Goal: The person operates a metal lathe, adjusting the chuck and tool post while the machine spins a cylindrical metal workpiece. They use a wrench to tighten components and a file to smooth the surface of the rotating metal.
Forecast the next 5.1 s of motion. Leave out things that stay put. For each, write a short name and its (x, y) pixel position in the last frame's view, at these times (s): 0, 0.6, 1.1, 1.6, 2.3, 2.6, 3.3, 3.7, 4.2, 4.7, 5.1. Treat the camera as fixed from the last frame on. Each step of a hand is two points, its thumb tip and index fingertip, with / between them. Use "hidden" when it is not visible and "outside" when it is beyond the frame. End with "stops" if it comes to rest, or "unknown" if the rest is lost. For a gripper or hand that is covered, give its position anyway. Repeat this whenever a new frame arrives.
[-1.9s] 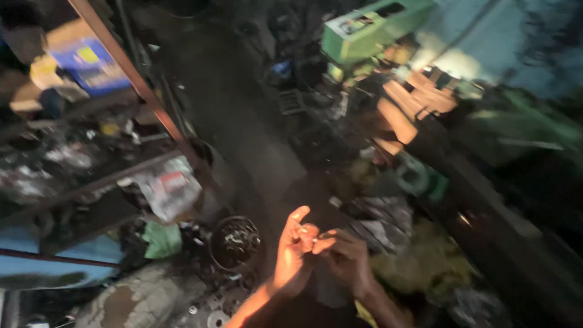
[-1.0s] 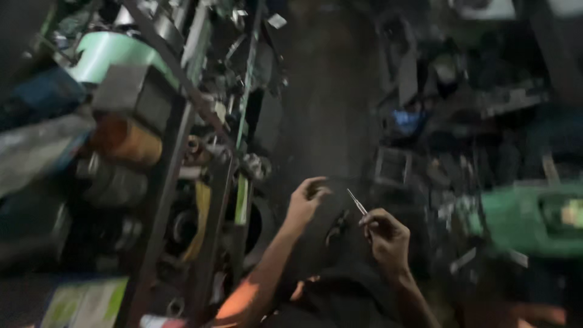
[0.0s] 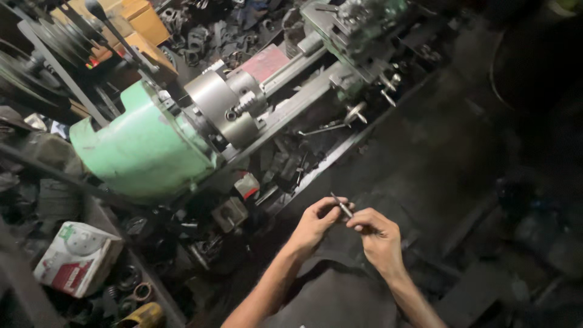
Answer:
slender metal pin workpiece: (343, 207) (329, 140) (326, 112) (329, 118) (308, 97) (298, 90) (290, 85) (278, 90) (281, 92) (285, 99) (273, 93)
left hand: (337, 210)/(345, 201) (315, 130)/(310, 136) (323, 116)/(325, 119) (318, 122)/(309, 121) (296, 98)/(295, 90) (287, 96)/(287, 79) (292, 82)/(274, 67) (285, 84)/(261, 69) (294, 85)/(271, 75) (284, 92)/(278, 91) (271, 94)/(273, 89)
right hand: (361, 228)/(351, 223) (337, 143)/(337, 145) (356, 106)/(354, 105) (350, 115)/(349, 114) (332, 99)/(331, 99) (319, 87)/(321, 92) (310, 89)/(312, 86) (305, 95)/(308, 93) (307, 96)/(308, 92) (305, 100)/(306, 97) (301, 98)/(302, 95)

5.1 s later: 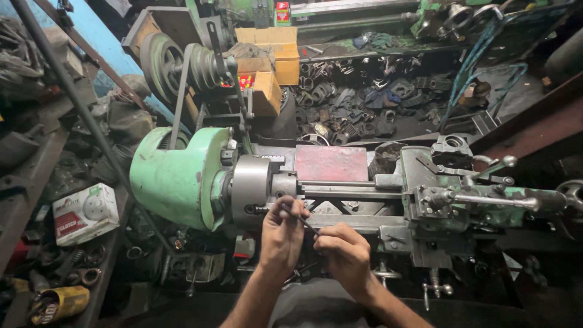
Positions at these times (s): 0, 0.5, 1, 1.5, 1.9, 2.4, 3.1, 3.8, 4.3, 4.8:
slender metal pin workpiece: (299, 219) (299, 221) (304, 225) (314, 222) (305, 236) (295, 251) (335, 261) (326, 279) (315, 278) hidden
left hand: (295, 219)/(304, 213) (298, 217)/(300, 222) (298, 215)/(304, 224) (312, 231)/(324, 224) (309, 300)/(318, 274) (314, 258)/(310, 248) (339, 267)/(342, 260) (327, 284)/(329, 278) (314, 282)/(316, 278) (312, 272)/(315, 267)
right hand: (319, 242)/(319, 243) (321, 241)/(319, 243) (321, 240)/(319, 242) (331, 230)/(341, 224) (328, 191)/(332, 183) (351, 229)/(348, 222) (352, 219)/(356, 207) (356, 214)/(350, 206) (342, 267)/(340, 256) (330, 217)/(335, 212)

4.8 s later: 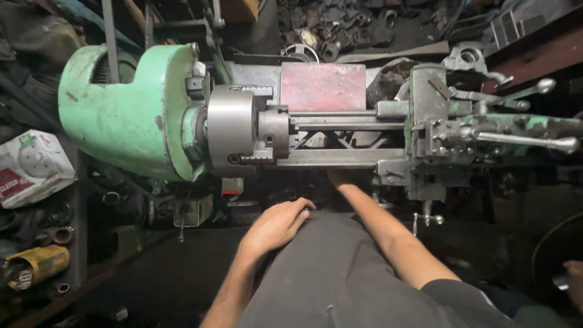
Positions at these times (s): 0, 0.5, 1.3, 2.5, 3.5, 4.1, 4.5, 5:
slender metal pin workpiece: hidden hidden hidden (314, 199) hidden hidden hidden (324, 172)
T-handle chuck key: (286, 205) (286, 205) (286, 205) (286, 205) (286, 205) (297, 201) (294, 214) (283, 143)
left hand: (307, 213)/(309, 207) (308, 212)/(310, 205) (312, 210)/(315, 205) (317, 205)/(316, 194) (274, 238)/(270, 236) (293, 202)/(297, 199) (272, 217)/(291, 209) (257, 145)/(268, 129)
right hand: (321, 148)/(326, 143) (328, 143)/(337, 131) (330, 147)/(340, 141) (341, 147)/(345, 144) (347, 225)/(343, 212) (339, 215)/(340, 209) (334, 208)/(334, 204) (326, 172)/(316, 166)

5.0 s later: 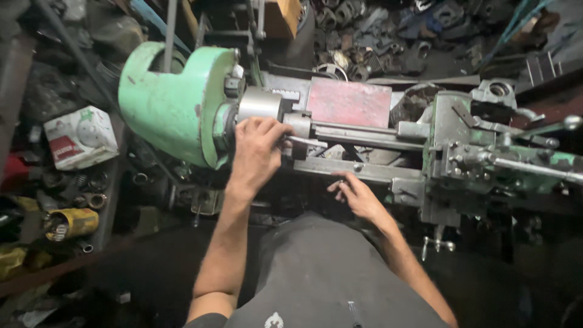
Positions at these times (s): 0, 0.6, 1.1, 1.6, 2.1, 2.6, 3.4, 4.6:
slender metal pin workpiece: (339, 183) (323, 136) (317, 132) (319, 133) (318, 136) (321, 136) hidden hidden
T-handle chuck key: (302, 140) (282, 147) (294, 132) (298, 159) (312, 132) (293, 151) (291, 142) (298, 142)
left hand: (278, 144)/(291, 130) (291, 152)/(270, 127) (291, 155)/(289, 131) (277, 156)/(288, 143) (301, 144)/(304, 130) (306, 165)/(297, 163) (299, 162)/(285, 141) (303, 155)/(293, 133)
right hand: (340, 184)/(332, 177) (329, 141)/(329, 135) (321, 141)/(322, 135) (322, 143)/(322, 135) (323, 143)/(323, 136) (324, 144)/(324, 135) (302, 136)/(284, 129) (298, 132)/(298, 113)

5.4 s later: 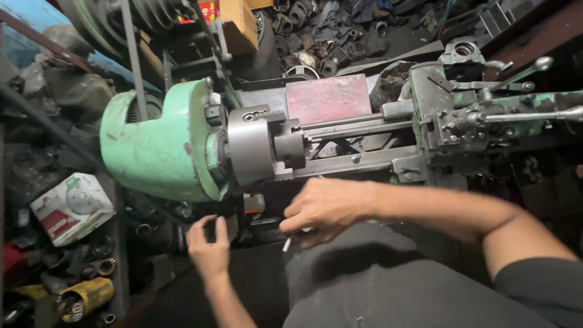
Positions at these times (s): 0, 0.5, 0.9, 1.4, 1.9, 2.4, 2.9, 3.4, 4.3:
T-handle chuck key: (293, 237) (331, 203) (337, 200) (347, 198) (348, 177) (349, 138) (343, 108) (336, 132) (330, 136)
left hand: (222, 220)/(211, 216) (232, 239)/(197, 232) (239, 202)/(234, 199) (242, 142)/(229, 123) (243, 127)/(223, 124) (258, 206)/(241, 203) (251, 196)/(242, 188) (230, 235)/(194, 230) (234, 230)/(202, 226)
right hand: (308, 242)/(300, 227) (333, 210)/(326, 202) (337, 206)/(333, 198) (352, 207)/(346, 195) (350, 185)/(350, 178) (348, 144)/(347, 136) (339, 116)/(338, 105) (332, 138)/(327, 131) (329, 145)/(325, 138)

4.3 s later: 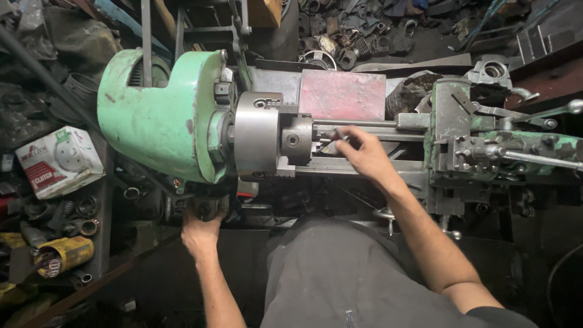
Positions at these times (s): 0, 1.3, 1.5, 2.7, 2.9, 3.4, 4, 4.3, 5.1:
T-handle chuck key: (339, 136) (374, 140) (366, 142) (347, 134) (336, 140) (338, 143) (362, 139) (370, 146) (353, 132)
metal switch lever: (202, 219) (198, 233) (198, 233) (198, 233) (198, 233) (200, 222) (199, 228) stops
left hand: (224, 209)/(192, 200) (244, 150)/(236, 132) (249, 138)/(237, 121) (243, 166)/(230, 156) (231, 185)/(225, 180) (223, 214)/(191, 203) (219, 204)/(197, 194) (230, 181)/(227, 176) (245, 181)/(243, 176)
right hand: (336, 144)/(333, 137) (370, 143)/(368, 135) (362, 147)/(359, 139) (342, 141)/(340, 132) (338, 148)/(337, 139) (336, 155)/(334, 145) (356, 143)/(355, 134) (363, 147)/(362, 138) (350, 142)/(348, 133)

